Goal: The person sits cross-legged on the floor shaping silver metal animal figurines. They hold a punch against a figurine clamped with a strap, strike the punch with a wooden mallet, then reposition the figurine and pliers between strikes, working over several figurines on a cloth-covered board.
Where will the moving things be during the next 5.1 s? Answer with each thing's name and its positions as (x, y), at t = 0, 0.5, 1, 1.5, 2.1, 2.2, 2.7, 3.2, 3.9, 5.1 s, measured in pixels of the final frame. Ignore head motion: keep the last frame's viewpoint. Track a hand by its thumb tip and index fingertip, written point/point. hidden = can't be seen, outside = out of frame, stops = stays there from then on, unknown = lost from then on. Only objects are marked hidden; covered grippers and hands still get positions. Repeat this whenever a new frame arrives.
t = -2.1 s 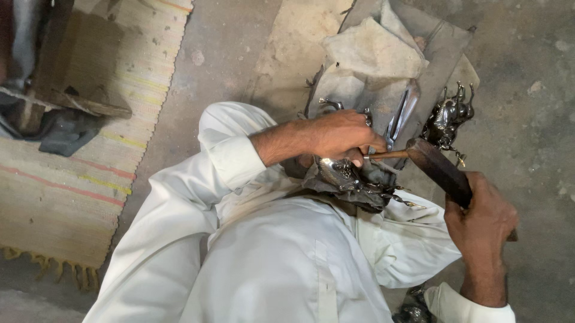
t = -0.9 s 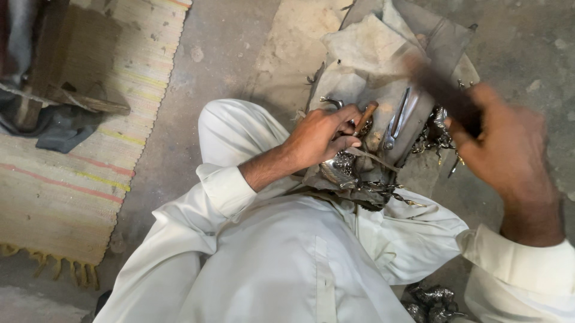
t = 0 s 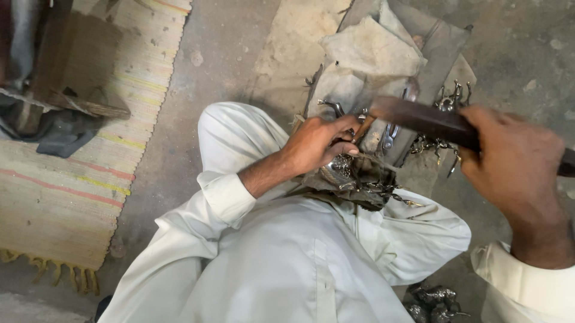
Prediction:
dark wooden mallet: (467, 133) (467, 166) (490, 152) (456, 130) (379, 153) (377, 152) (408, 141) (452, 121) (451, 92) hidden
wood-handled punch: (362, 129) (380, 148) (364, 126) (351, 132) (320, 114) (314, 110) (373, 122) (373, 125) (351, 119) (293, 72)
silver antelope figurine: (342, 167) (342, 167) (342, 167) (342, 167) (342, 167) (342, 167) (342, 167) (342, 167) (342, 167) (335, 157)
grey cloth strap: (376, 161) (376, 161) (376, 161) (376, 161) (376, 161) (376, 161) (376, 161) (376, 161) (376, 161) (343, 151)
left hand: (356, 150)/(355, 129) (362, 163)/(372, 146) (357, 149)/(358, 130) (349, 150)/(343, 134) (329, 138)/(327, 122) (323, 136)/(322, 120) (359, 146)/(370, 124) (360, 143)/(371, 126) (353, 142)/(345, 125) (317, 99)/(317, 100)
right hand: (463, 143)/(465, 115) (461, 180)/(476, 169) (463, 159)/(491, 160) (457, 148)/(453, 119) (372, 172)/(382, 158) (369, 170)/(380, 160) (389, 158)/(394, 144) (444, 139)/(456, 116) (449, 107)/(454, 77) (393, 190)/(380, 174)

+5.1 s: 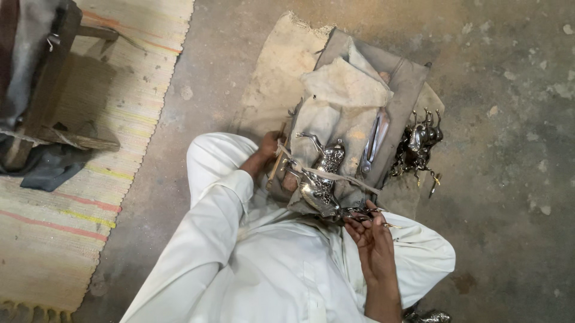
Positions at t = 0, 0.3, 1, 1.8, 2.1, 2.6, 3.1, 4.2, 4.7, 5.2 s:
wood-handled punch: (278, 103) (267, 94) (243, 171) (272, 144) (275, 144) hidden hidden hidden (297, 138) (301, 142)
silver antelope figurine: (322, 181) (321, 181) (329, 180) (364, 171) (364, 170) (320, 169) (315, 167) (322, 169) (323, 167) (321, 160)
grey cloth strap: (328, 175) (309, 169) (320, 172) (333, 160) (334, 156) (325, 170) (328, 165) (344, 121) stops
steel pliers: (369, 149) (369, 149) (369, 149) (369, 149) (369, 149) (369, 149) (369, 149) (369, 149) (382, 140) (416, 204)
left hand: (302, 127)/(302, 128) (280, 76)/(288, 87) (263, 189)/(264, 184) (279, 146)/(276, 145) (292, 144)/(298, 145) (296, 145)/(292, 138) (302, 130)/(294, 139) (321, 127)/(314, 111) (319, 148)/(308, 135) (317, 143)/(306, 129)
right hand: (380, 211)/(366, 197) (376, 207)/(365, 197) (393, 203)/(386, 195) (430, 201)/(415, 190) (422, 216)/(440, 196) (311, 226)/(304, 220) (292, 241)/(292, 223) (367, 159)/(382, 144) (379, 159)/(398, 134) (421, 211)/(415, 209)

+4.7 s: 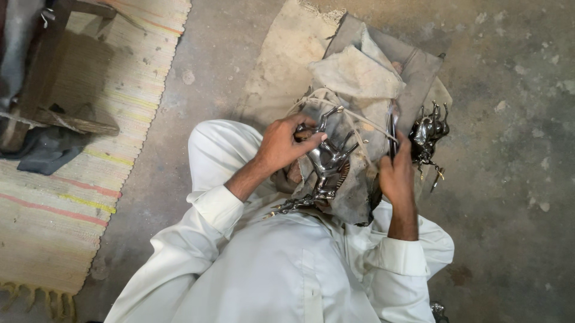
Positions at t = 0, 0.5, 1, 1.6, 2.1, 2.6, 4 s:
silver antelope figurine: (326, 159) (325, 151) (314, 150) (314, 149) (316, 150) (317, 146) (320, 147)
steel pliers: (393, 135) (423, 200) (351, 177) (346, 174) (339, 168) (327, 158) hidden
left hand: (324, 139)/(312, 125) (322, 134)/(310, 119) (317, 161)/(306, 120) (322, 159)/(311, 118) (324, 161)/(311, 117) (327, 161)/(313, 115) (325, 166)/(316, 115)
right hand: (383, 151)/(403, 127) (422, 205)/(416, 203) (346, 185)/(356, 168) (338, 181)/(347, 164) (339, 176)/(344, 157) (346, 184)/(333, 157) (348, 174)/(346, 167)

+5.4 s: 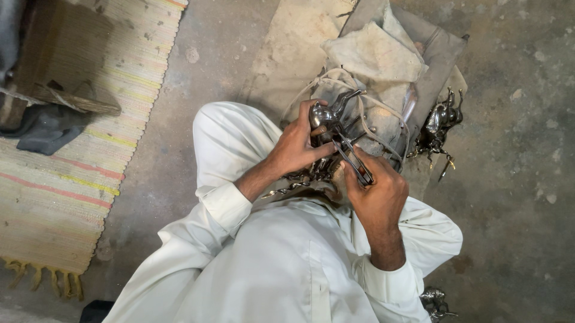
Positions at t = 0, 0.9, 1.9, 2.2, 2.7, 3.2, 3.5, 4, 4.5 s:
silver antelope figurine: (326, 134) (329, 134) (330, 134) (330, 135) (330, 135) (326, 113) (333, 134) (328, 136) (317, 147)
steel pliers: (353, 161) hidden hidden hidden hidden hidden (391, 139) (364, 167) (371, 161)
left hand: (335, 145)/(323, 102) (336, 144)/(324, 100) (330, 121)/(324, 101) (330, 119)/(322, 99) (331, 120)/(323, 99) (331, 119)/(324, 98) (330, 121)/(325, 98) (328, 135)/(318, 102) (327, 138)/(311, 106)
right hand: (343, 165)/(356, 147) (354, 153)/(350, 135) (334, 173)/(335, 157) (350, 161)/(348, 157) (356, 152)/(344, 141) (333, 140)/(333, 125) (378, 146)/(387, 130) (373, 162)/(359, 160) (364, 168)/(360, 161)

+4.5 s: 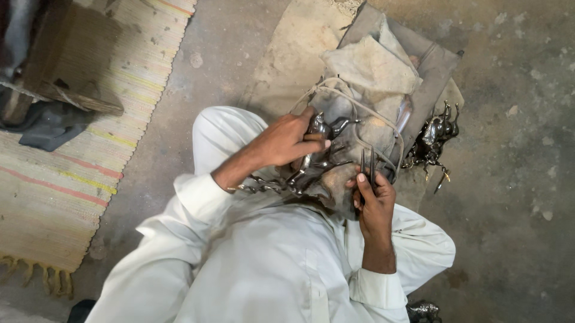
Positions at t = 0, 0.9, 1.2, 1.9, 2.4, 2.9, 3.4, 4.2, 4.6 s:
steel pliers: (367, 170) (360, 153) (348, 152) (346, 137) hidden hidden hidden hidden hidden
left hand: (324, 145)/(310, 114) (324, 143)/(315, 111) (320, 138)/(313, 110) (328, 148)/(320, 112) (328, 150)/(328, 122) (325, 116)/(329, 111) (323, 119)/(326, 117) (317, 113)/(328, 118) (310, 101)/(332, 123)
right hand: (360, 177)/(357, 170) (347, 160)/(356, 152) (344, 159)/(354, 142) (349, 146)/(341, 125) (333, 137)/(329, 127) (348, 130)/(339, 127) (337, 121)/(344, 119) (339, 127)/(336, 120) (343, 126)/(341, 122)

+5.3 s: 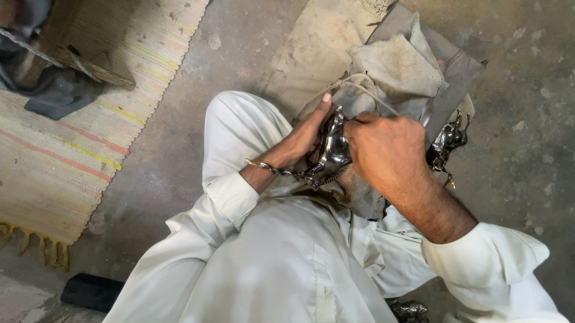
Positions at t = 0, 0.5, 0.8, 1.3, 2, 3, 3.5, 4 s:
steel pliers: hidden hidden hidden hidden (368, 124) (438, 120) stops
left hand: (325, 96)/(346, 119) (328, 98)/(346, 125) (329, 100)/(344, 126) (328, 102)/(341, 130) (326, 107)/(336, 123) (325, 122)/(324, 116) (325, 120)/(324, 119) (331, 117)/(324, 103)
right hand: (353, 139)/(354, 138) (364, 146)/(361, 143) (375, 150)/(362, 142) (376, 139)/(374, 139) (377, 136)/(368, 121) (397, 138)/(400, 133) (354, 156)/(357, 154) (372, 134)/(384, 127)

